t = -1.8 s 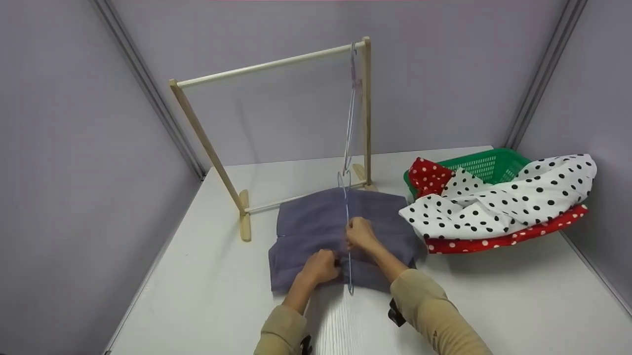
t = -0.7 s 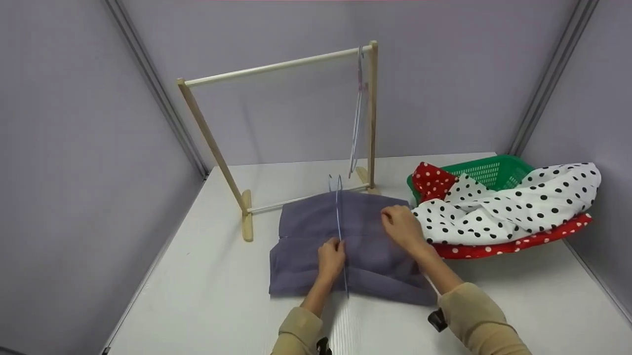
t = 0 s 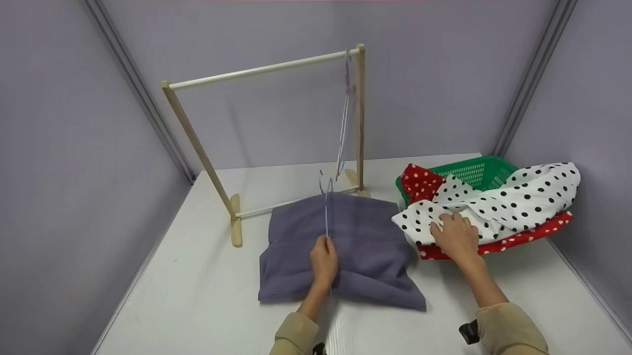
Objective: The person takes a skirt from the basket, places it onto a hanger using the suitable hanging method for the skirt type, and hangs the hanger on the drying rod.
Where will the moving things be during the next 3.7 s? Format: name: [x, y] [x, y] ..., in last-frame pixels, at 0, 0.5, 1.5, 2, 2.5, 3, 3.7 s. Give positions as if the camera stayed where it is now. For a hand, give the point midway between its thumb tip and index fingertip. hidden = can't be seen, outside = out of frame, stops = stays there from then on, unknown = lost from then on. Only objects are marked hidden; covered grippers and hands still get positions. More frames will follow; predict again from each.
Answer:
purple skirt: [336, 247] [323, 239] [312, 234] [312, 235] [312, 235] [299, 226] hidden
light blue wire hanger: [327, 225] [301, 201] [292, 195] [293, 196] [293, 194] [271, 172] hidden
left hand: [329, 240] [307, 220] [297, 214] [299, 214] [298, 213] [277, 190] unknown

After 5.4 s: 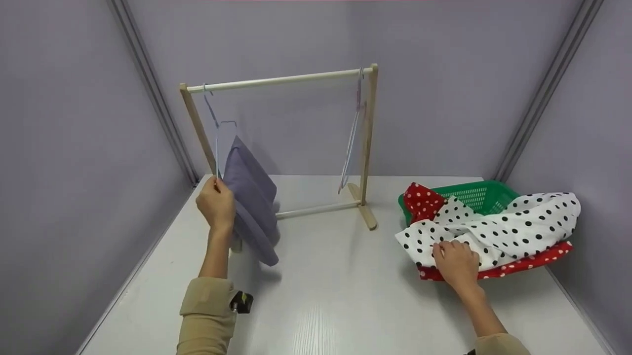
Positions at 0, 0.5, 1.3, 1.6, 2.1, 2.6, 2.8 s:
left hand: [219, 183] [219, 183] [227, 177] [289, 202] [384, 248] [427, 259] [425, 257]
right hand: [437, 246] [438, 246] [437, 246] [438, 247] [453, 246] [509, 253] [508, 253]

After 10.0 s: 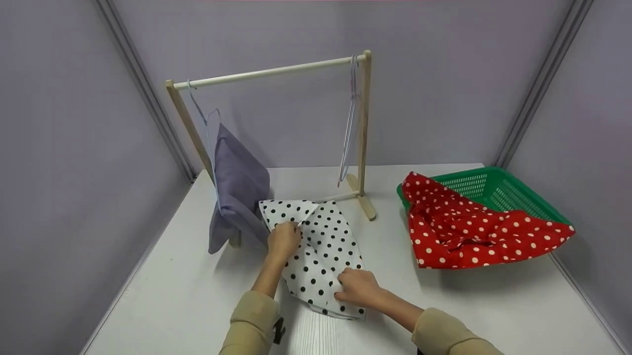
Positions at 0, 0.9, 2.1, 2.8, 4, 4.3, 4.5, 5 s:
white skirt with black polka dots: [318, 254] [332, 243] [321, 246] [325, 246] [316, 244] [318, 244] [330, 241] [333, 247]
left hand: [297, 232] [275, 230] [259, 227] [260, 217] [254, 221] [250, 220] [249, 218] [291, 218]
right hand: [340, 291] [384, 250] [372, 230] [340, 265] [367, 226] [370, 215] [369, 207] [358, 208]

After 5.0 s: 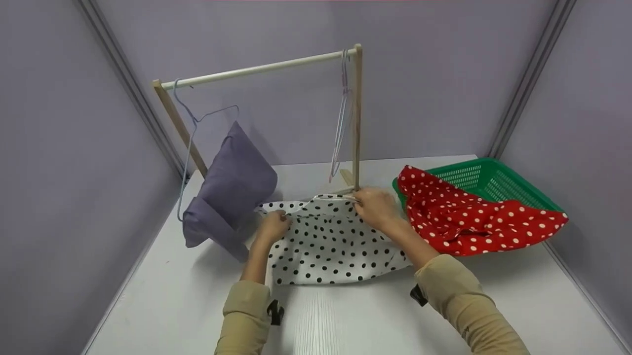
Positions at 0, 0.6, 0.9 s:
white skirt with black polka dots: [331, 243] [327, 239] [319, 227]
left hand: [287, 216] [302, 193] [275, 178]
right hand: [355, 203] [362, 213] [383, 211]

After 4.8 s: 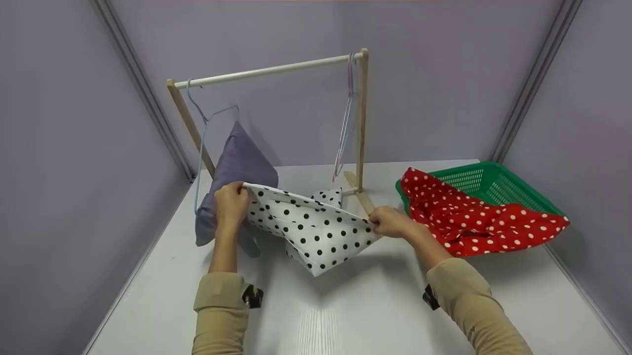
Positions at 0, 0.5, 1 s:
white skirt with black polka dots: [311, 226] [307, 220] [317, 192]
left hand: [243, 189] [229, 193] [232, 190]
right hand: [375, 228] [370, 211] [386, 151]

